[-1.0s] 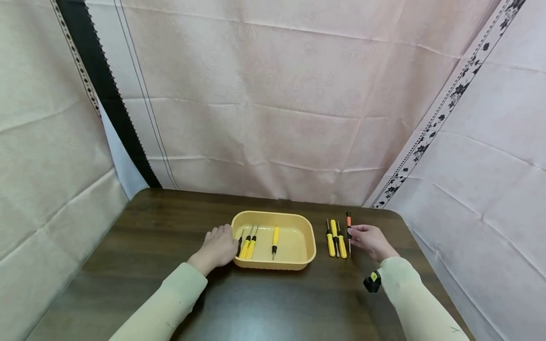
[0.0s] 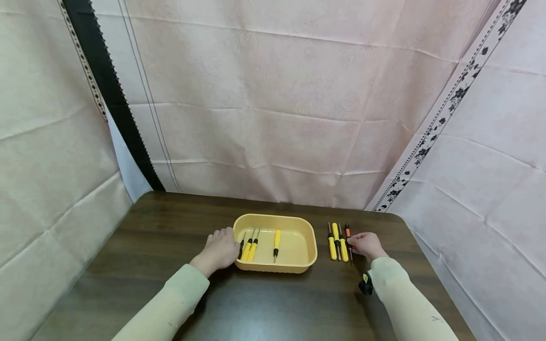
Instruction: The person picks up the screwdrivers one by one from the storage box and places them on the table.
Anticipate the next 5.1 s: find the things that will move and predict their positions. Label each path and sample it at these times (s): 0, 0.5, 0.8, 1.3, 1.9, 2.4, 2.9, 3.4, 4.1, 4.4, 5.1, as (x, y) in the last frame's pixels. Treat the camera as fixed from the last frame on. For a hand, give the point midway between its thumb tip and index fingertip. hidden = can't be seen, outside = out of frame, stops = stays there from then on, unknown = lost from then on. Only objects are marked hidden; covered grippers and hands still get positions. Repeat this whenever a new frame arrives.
right hand: (347, 241) (346, 242) (345, 241) (346, 241) (345, 229) (317, 216) (290, 223) (279, 236) (275, 247) stops

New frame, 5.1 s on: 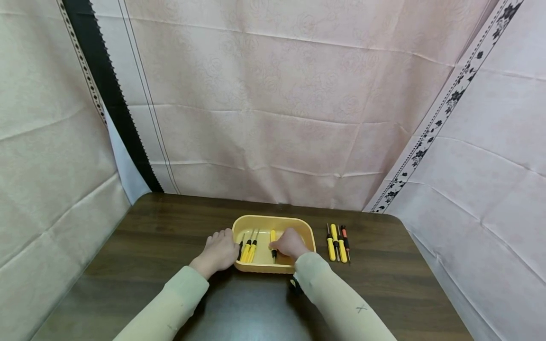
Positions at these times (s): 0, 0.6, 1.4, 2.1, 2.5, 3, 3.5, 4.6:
yellow-handled screwdriver: (274, 244) (274, 239) (293, 224) (324, 222) (344, 227) (355, 237) (355, 240) (353, 244)
right hand: (272, 247) (273, 242) (290, 223) (322, 220) (341, 225) (353, 235) (352, 239) (351, 244)

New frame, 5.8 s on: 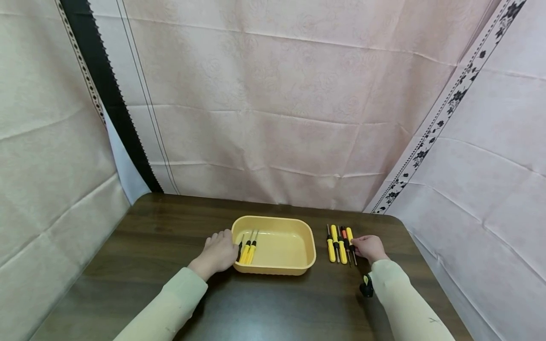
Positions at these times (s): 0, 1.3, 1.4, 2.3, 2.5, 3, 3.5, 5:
right hand: (351, 243) (317, 214) (312, 215) (264, 245) (258, 250) stops

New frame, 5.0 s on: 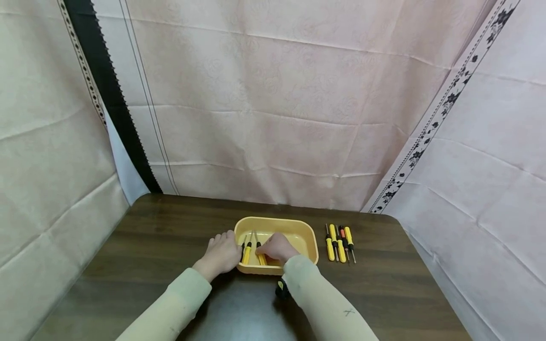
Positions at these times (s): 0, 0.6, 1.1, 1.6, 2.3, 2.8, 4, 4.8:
yellow-handled screwdriver: (259, 250) (268, 244) (280, 237) (284, 234) (319, 230) (348, 236) (358, 246) (356, 246)
right hand: (259, 252) (266, 245) (277, 235) (281, 231) (317, 225) (346, 233) (357, 245) (356, 247)

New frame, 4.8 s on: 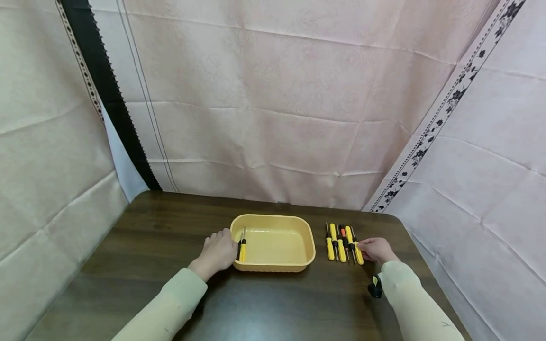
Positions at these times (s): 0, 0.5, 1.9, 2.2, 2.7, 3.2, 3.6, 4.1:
right hand: (356, 247) (358, 245) (291, 221) (276, 229) (272, 235) (250, 251) (243, 254) (244, 253)

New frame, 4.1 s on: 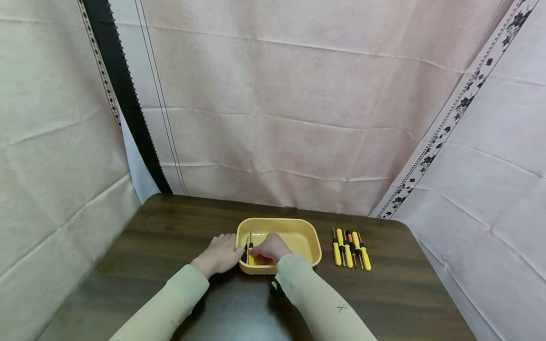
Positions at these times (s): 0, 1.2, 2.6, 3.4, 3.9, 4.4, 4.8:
yellow-handled screwdriver: (251, 250) (275, 250) (288, 243) (342, 237) (368, 243) (371, 248) (372, 252)
right hand: (252, 256) (275, 254) (284, 241) (340, 234) (366, 241) (370, 247) (372, 252)

